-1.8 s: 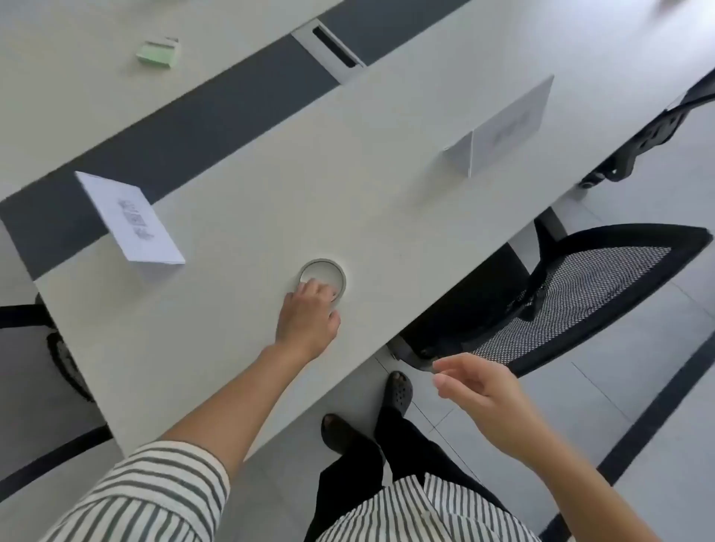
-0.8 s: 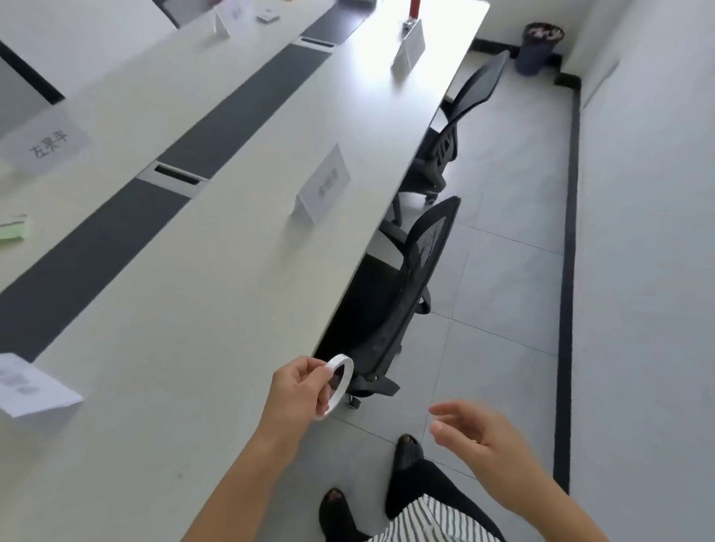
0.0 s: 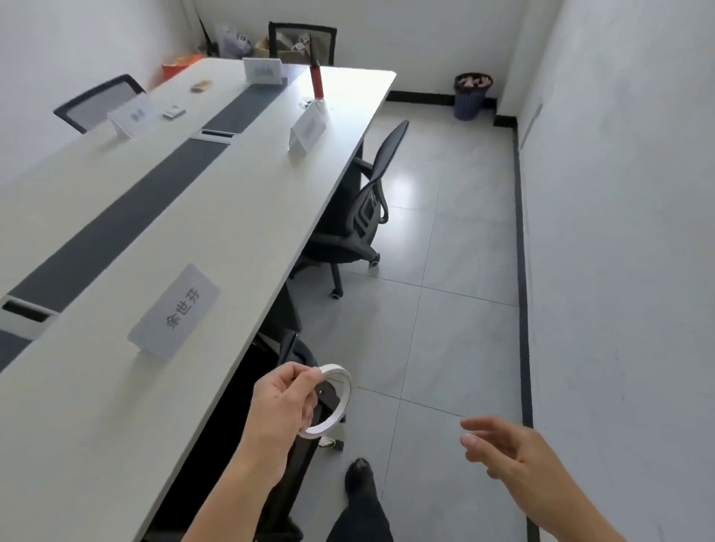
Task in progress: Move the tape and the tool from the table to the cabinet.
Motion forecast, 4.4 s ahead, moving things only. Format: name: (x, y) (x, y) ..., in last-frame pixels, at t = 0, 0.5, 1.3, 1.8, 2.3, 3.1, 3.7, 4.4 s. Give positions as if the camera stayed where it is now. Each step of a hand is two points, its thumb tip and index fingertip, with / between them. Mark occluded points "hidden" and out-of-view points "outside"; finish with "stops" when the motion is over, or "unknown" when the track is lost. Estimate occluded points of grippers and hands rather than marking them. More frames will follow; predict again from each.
white tape roll: (325, 401) (384, 202) (459, 82) (442, 29) (415, 20) (340, 65) (316, 108) (324, 92)
black tape roll in plastic wrap: (306, 104) (306, 104) (306, 104) (306, 104) (306, 104) (306, 104) (311, 107) (319, 91)
red and black hand pump: (315, 74) (315, 74) (315, 74) (315, 74) (315, 74) (315, 74) (315, 74) (308, 60)
left hand: (320, 372)/(325, 387) (381, 186)/(385, 195) (456, 72)/(457, 81) (440, 22)/(441, 27) (410, 15)/(412, 20) (334, 66)/(336, 60) (315, 106)/(301, 108) (322, 87)/(317, 94)
right hand: (461, 443)/(457, 432) (468, 241)/(465, 237) (523, 93)/(521, 94) (489, 42)/(487, 43) (449, 25)/(446, 25) (367, 30)/(365, 32) (330, 68)/(318, 65) (323, 66)/(322, 67)

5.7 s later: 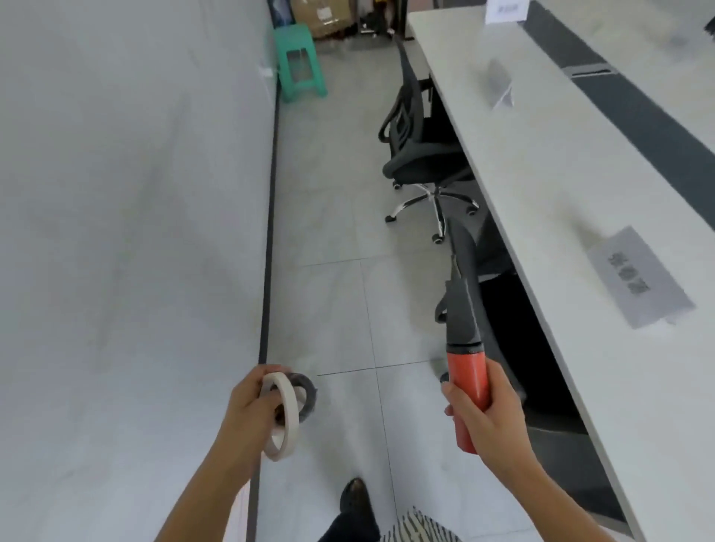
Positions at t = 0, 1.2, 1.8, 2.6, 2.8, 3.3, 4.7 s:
white tape roll: (280, 416) (228, 69) (263, 3) outside outside outside outside
black tape roll in plastic wrap: (299, 397) (237, 73) (267, 8) outside outside outside outside
red and black hand pump: (466, 358) (299, 50) outside outside outside outside outside
left hand: (284, 393)/(298, 379) (229, 73)/(237, 68) (264, 9)/(270, 3) outside outside outside outside
right hand: (444, 387)/(456, 368) (297, 71)/(305, 63) (313, 11)/(322, 10) outside outside outside outside

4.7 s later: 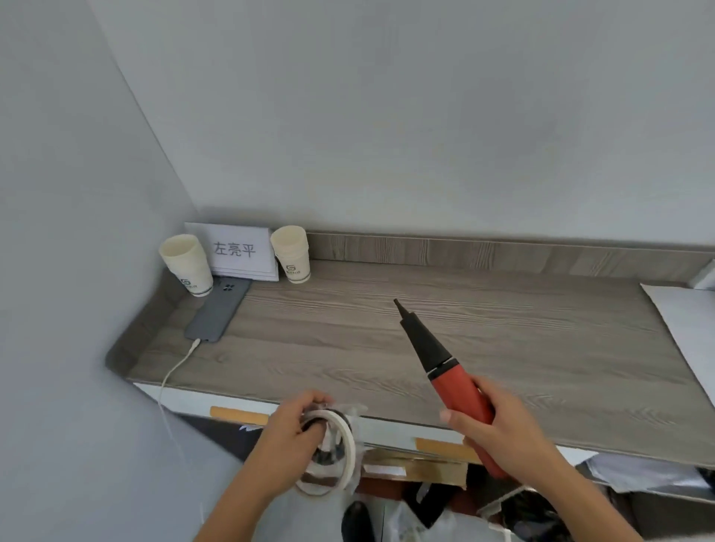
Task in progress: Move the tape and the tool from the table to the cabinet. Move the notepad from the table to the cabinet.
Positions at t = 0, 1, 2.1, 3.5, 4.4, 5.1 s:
white tape roll: (326, 453) (354, 260) (357, 257) hidden hidden hidden
black tape roll in plastic wrap: (331, 439) (355, 258) (357, 257) hidden hidden hidden
red and black hand pump: (447, 375) (397, 228) (392, 229) hidden hidden hidden
left hand: (321, 422)/(338, 408) (354, 261)/(340, 252) (373, 293)/(377, 290) unknown
right hand: (438, 414)/(448, 380) (382, 250)/(399, 238) (433, 302)/(436, 301) unknown

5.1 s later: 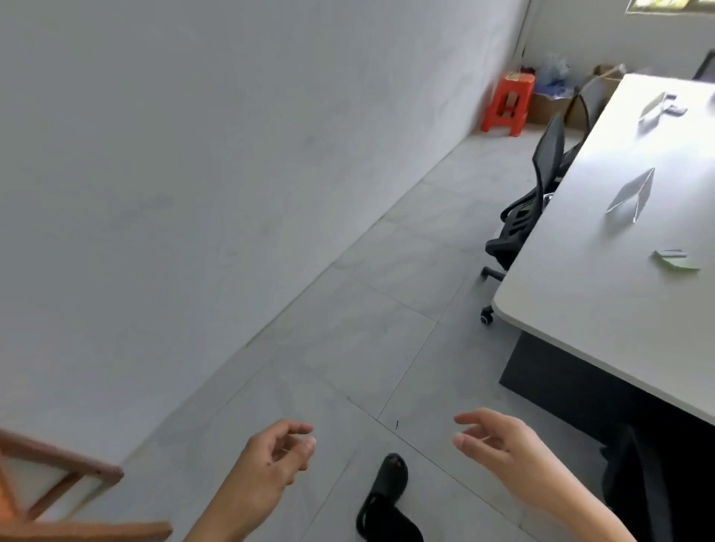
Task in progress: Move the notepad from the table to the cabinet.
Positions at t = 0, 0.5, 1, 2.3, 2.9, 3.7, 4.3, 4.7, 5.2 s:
green sticky notepad: (676, 260) (676, 260) (676, 260) (676, 258) (657, 277) (573, 162) (468, 93) (460, 81) (499, 59)
left hand: (314, 448)/(313, 437) (325, 224)/(324, 228) (385, 153)/(388, 152) (667, 231)/(678, 233) (655, 257)/(686, 260) (582, 133)/(582, 151) (475, 71)/(475, 87) (468, 62)/(466, 77) (508, 43)/(504, 53)
right hand: (451, 439)/(449, 425) (399, 220)/(400, 219) (439, 174)/(443, 175) (643, 217)/(649, 223) (640, 227)/(645, 238) (570, 173)/(574, 180) (505, 102)/(508, 104) (496, 82)/(499, 86) (534, 61)/(536, 65)

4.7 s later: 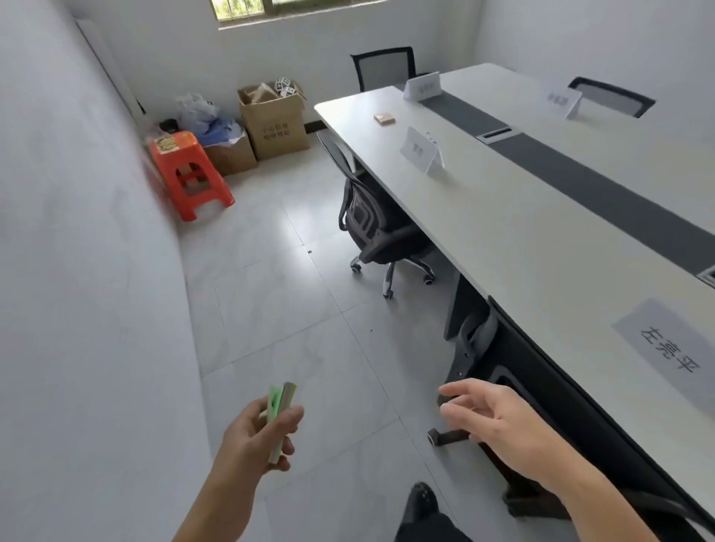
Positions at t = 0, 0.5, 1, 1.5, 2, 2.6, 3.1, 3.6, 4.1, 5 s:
green sticky notepad: (279, 416) (247, 143) (187, 62) (223, 64) (247, 39) (300, 36) (348, 32) (369, 39) (364, 37) (351, 36)
white patterned notepad: (424, 139) (424, 139) (424, 139) (424, 139) (424, 139) (424, 139) (424, 139) (421, 139) (417, 104) (378, 117)
left hand: (302, 420)/(297, 407) (266, 213)/(264, 227) (184, 109)/(217, 143) (238, 105)/(237, 112) (259, 74)/(254, 79) (311, 56)/(311, 56) (354, 65)/(352, 67) (370, 75)/(367, 78) (368, 71)/(366, 72) (354, 67)/(353, 73)
right hand: (439, 407)/(434, 391) (345, 217)/(345, 216) (282, 145)/(286, 150) (286, 113)/(289, 117) (295, 71)/(298, 74) (325, 65)/(330, 68) (386, 93)/(389, 99) (423, 132)/(431, 139) (425, 97)/(426, 98) (373, 112)/(385, 116)

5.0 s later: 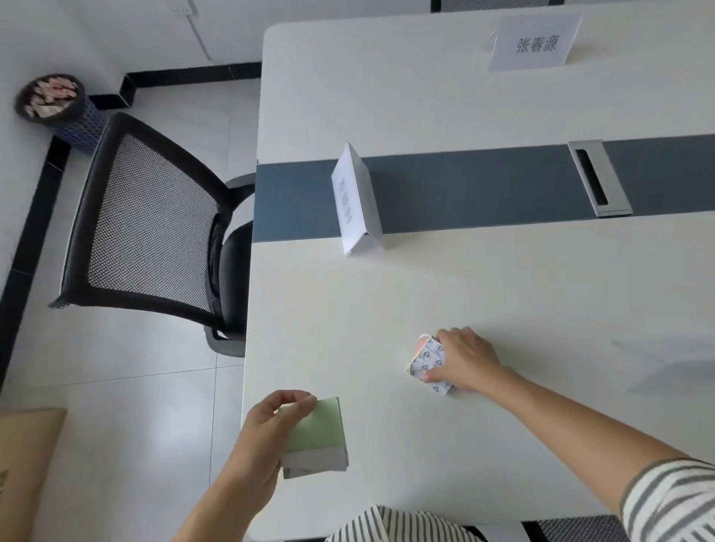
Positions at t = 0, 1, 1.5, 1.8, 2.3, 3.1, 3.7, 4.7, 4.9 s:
green sticky notepad: (315, 437) outside outside outside outside outside outside outside outside
white patterned notepad: (431, 364) outside outside outside hidden hidden hidden outside outside
pink spiral notepad: (422, 348) outside outside outside hidden hidden hidden outside outside
left hand: (320, 406)/(315, 406) outside outside outside outside outside outside outside outside
right hand: (422, 374)/(440, 347) outside outside outside unknown

